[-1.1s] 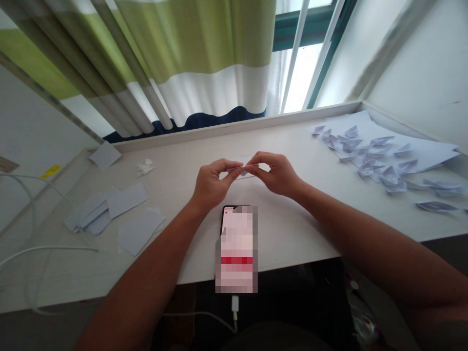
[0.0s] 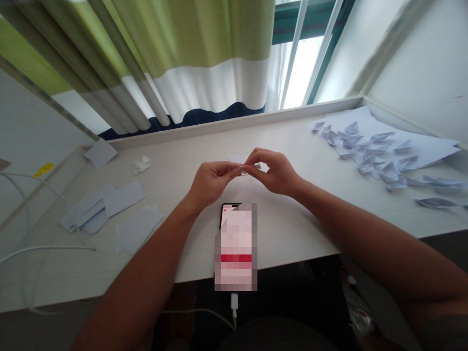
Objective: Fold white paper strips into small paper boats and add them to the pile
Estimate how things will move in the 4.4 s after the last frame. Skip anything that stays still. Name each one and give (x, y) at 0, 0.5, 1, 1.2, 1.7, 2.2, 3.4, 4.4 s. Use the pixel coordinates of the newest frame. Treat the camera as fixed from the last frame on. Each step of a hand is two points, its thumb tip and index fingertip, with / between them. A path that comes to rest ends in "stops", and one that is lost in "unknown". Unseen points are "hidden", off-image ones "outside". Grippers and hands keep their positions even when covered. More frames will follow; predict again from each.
small white folded paper: (242, 170) (240, 166) (240, 163) (238, 166) (237, 162) (239, 167) (234, 164) (239, 171)
left hand: (247, 171)/(246, 168) (242, 168)/(240, 164) (246, 170)/(235, 165) (248, 171)/(242, 162) (246, 164)/(238, 161) (251, 169)/(243, 170) (245, 164)/(237, 161) (246, 169)/(239, 169)
right hand: (239, 170)/(245, 173) (246, 161)/(246, 154) (242, 165)/(245, 162) (241, 167)/(244, 159) (243, 162)/(244, 160) (244, 164)/(246, 166) (240, 164)/(245, 164) (240, 171)/(241, 176)

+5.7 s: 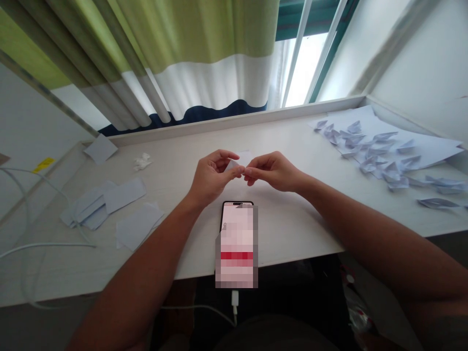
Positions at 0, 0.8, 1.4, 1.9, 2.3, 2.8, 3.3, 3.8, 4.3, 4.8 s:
small white folded paper: (238, 169) (240, 150) (239, 153) (238, 152) (240, 153) (244, 158) (244, 160) (246, 158) (245, 158) (251, 160)
left hand: (249, 168)/(239, 161) (233, 156)/(229, 152) (234, 155)/(228, 156) (234, 154)/(225, 152) (239, 157)/(226, 154) (245, 162)/(236, 157) (243, 159)/(240, 162) (241, 163)/(238, 161) (240, 163)/(239, 164) (247, 167)/(238, 158)
right hand: (242, 172)/(245, 180) (248, 154)/(249, 163) (243, 158)/(247, 167) (243, 158)/(247, 167) (244, 158)/(245, 165) (245, 160)/(239, 163) (245, 161)/(237, 160) (247, 156)/(239, 158) (245, 160)/(238, 163) (241, 165)/(244, 169)

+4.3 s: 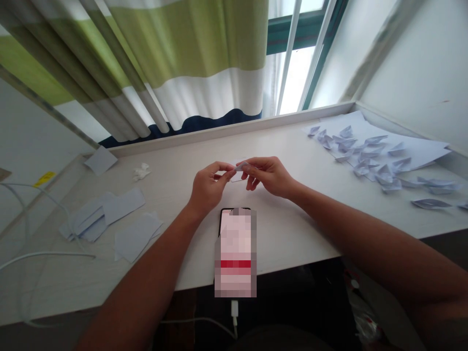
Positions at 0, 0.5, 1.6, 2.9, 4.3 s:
small white folded paper: (241, 166) (246, 168) (236, 164) (240, 173) (230, 168)
left hand: (237, 171)/(236, 171) (243, 175)/(235, 166) (233, 166)/(228, 174) (250, 181)/(243, 170) (229, 164)/(230, 162)
right hand: (241, 168)/(235, 171) (237, 173)/(240, 177) (242, 163)/(243, 171) (239, 177)/(239, 177) (236, 173)/(225, 167)

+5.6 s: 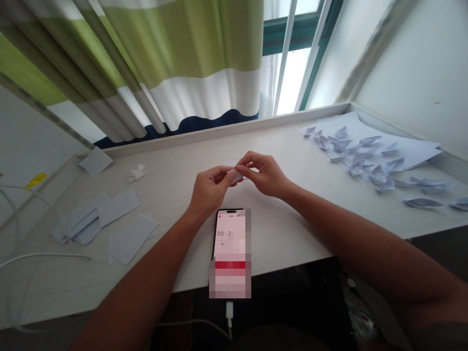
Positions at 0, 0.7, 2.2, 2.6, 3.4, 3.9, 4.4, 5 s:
small white folded paper: (235, 176) (236, 176) (233, 181) (235, 180) (233, 178) (238, 178) (228, 165) (231, 168)
left hand: (244, 172)/(242, 170) (244, 172)/(238, 169) (240, 170)/(233, 174) (239, 169)/(235, 175) (237, 169)/(231, 172) (241, 170)/(236, 174) (235, 171)/(231, 171) (238, 174)/(227, 164)
right hand: (232, 168)/(238, 171) (232, 170)/(239, 171) (230, 176)/(238, 177) (232, 175)/(237, 178) (239, 169)/(237, 172) (235, 168)/(240, 174) (236, 177)/(229, 173) (235, 173)/(235, 175)

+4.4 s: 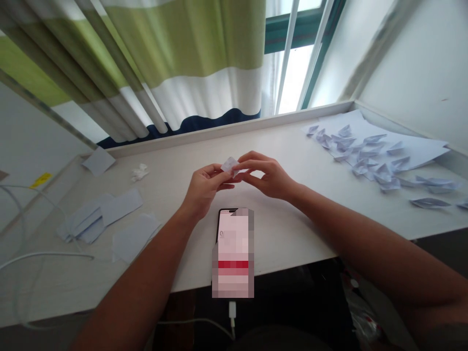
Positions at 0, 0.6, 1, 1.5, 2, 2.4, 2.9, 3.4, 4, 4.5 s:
small white folded paper: (230, 165) (233, 167) (234, 169) (235, 170) (237, 173) (237, 172) (235, 172) (238, 175) stops
left hand: (237, 171)/(233, 170) (241, 174)/(229, 163) (241, 170)/(234, 172) (240, 169)/(236, 171) (240, 170)/(237, 173) (240, 169)/(234, 170) (242, 171)/(237, 171) (241, 175)/(238, 173) (241, 173)/(237, 178) (244, 174)/(242, 176)
right hand: (238, 176)/(231, 173) (238, 172)/(237, 174) (235, 172)/(239, 172) (234, 173)/(241, 170) (232, 174)/(236, 177) (236, 173)/(234, 171) (235, 171)/(235, 171) (237, 174)/(237, 171) (236, 178)/(241, 177) (236, 174)/(242, 173)

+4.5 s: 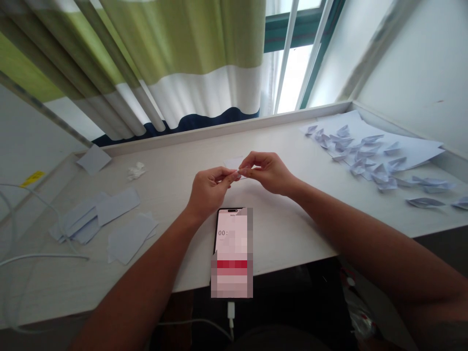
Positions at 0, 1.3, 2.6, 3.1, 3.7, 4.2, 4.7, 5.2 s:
small white folded paper: (238, 174) (236, 169) (234, 171) (232, 168) (235, 171) (237, 163) (233, 166) (234, 166)
left hand: (244, 173)/(241, 175) (246, 174)/(240, 170) (236, 170)/(237, 168) (240, 169)/(228, 164) (238, 166)/(233, 167) (238, 170)/(232, 168) (240, 170)/(226, 170) (238, 167)/(225, 166)
right hand: (235, 173)/(242, 172) (237, 171)/(234, 176) (232, 171)/(233, 172) (229, 172)/(240, 166) (233, 168)/(238, 170) (240, 158)/(241, 157) (237, 171)/(246, 165) (237, 167)/(243, 163)

